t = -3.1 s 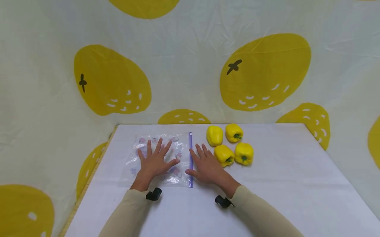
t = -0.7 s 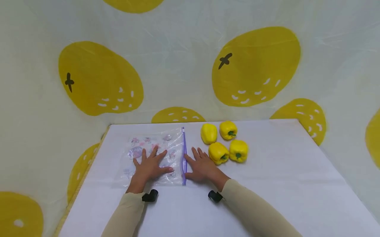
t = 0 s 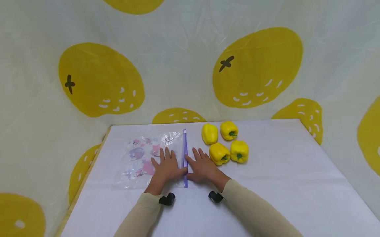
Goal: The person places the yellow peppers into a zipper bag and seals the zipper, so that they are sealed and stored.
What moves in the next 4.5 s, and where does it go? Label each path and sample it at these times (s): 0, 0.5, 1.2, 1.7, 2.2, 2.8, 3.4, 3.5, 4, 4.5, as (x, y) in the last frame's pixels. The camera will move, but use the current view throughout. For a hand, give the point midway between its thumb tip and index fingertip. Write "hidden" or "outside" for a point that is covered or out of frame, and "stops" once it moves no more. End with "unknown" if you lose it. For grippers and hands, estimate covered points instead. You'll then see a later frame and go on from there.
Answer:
yellow bell pepper: (220, 154) (220, 154) (220, 154) (220, 154) (220, 154) (214, 153) (205, 153) (203, 153) (192, 154) (182, 155)
left hand: (185, 159) (186, 160) (173, 159) (178, 163) unknown
right hand: (189, 167) (189, 167) (188, 167) (188, 166) (202, 152) (216, 154) (208, 153) (206, 153) (196, 154) (186, 156)

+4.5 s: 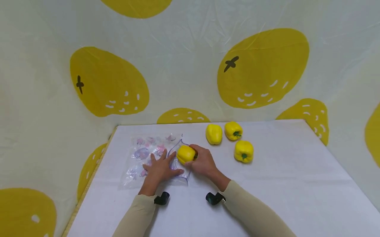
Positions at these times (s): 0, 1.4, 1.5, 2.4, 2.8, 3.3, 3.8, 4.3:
yellow bell pepper: (186, 155) (179, 150) (179, 149) (176, 146) (175, 146) (173, 144) (170, 143) (167, 142)
right hand: (191, 155) (183, 149) (182, 148) (182, 145) (183, 146) (181, 144) (180, 143) (176, 144)

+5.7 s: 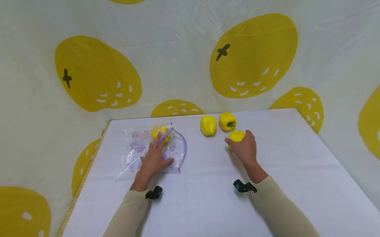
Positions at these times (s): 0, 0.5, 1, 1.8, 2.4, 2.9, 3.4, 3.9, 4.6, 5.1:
yellow bell pepper: (237, 141) (236, 142) (230, 140) (213, 142) (206, 143) (199, 142) (189, 143) (179, 145) (177, 142) (174, 140)
right hand: (242, 135) (242, 137) (236, 136) (219, 137) (212, 138) (204, 138) (193, 140) (182, 142) (181, 139) (177, 137)

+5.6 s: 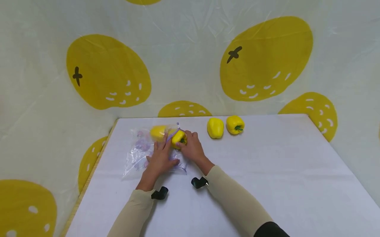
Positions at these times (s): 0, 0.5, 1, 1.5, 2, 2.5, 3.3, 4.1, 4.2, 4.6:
yellow bell pepper: (179, 140) (175, 137) (171, 136) (163, 136) stops
yellow bell pepper: (216, 128) (216, 128) (216, 128) (216, 128) (216, 128) (214, 127) (213, 124) (209, 127) (207, 127) (200, 131)
right hand: (184, 138) (182, 138) (179, 137) (177, 142) (194, 128) (220, 125) (219, 124) (218, 126) (217, 126) (209, 130)

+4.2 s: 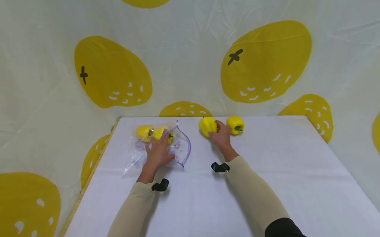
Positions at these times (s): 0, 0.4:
yellow bell pepper: (208, 126) (200, 131)
right hand: (217, 126) (210, 130)

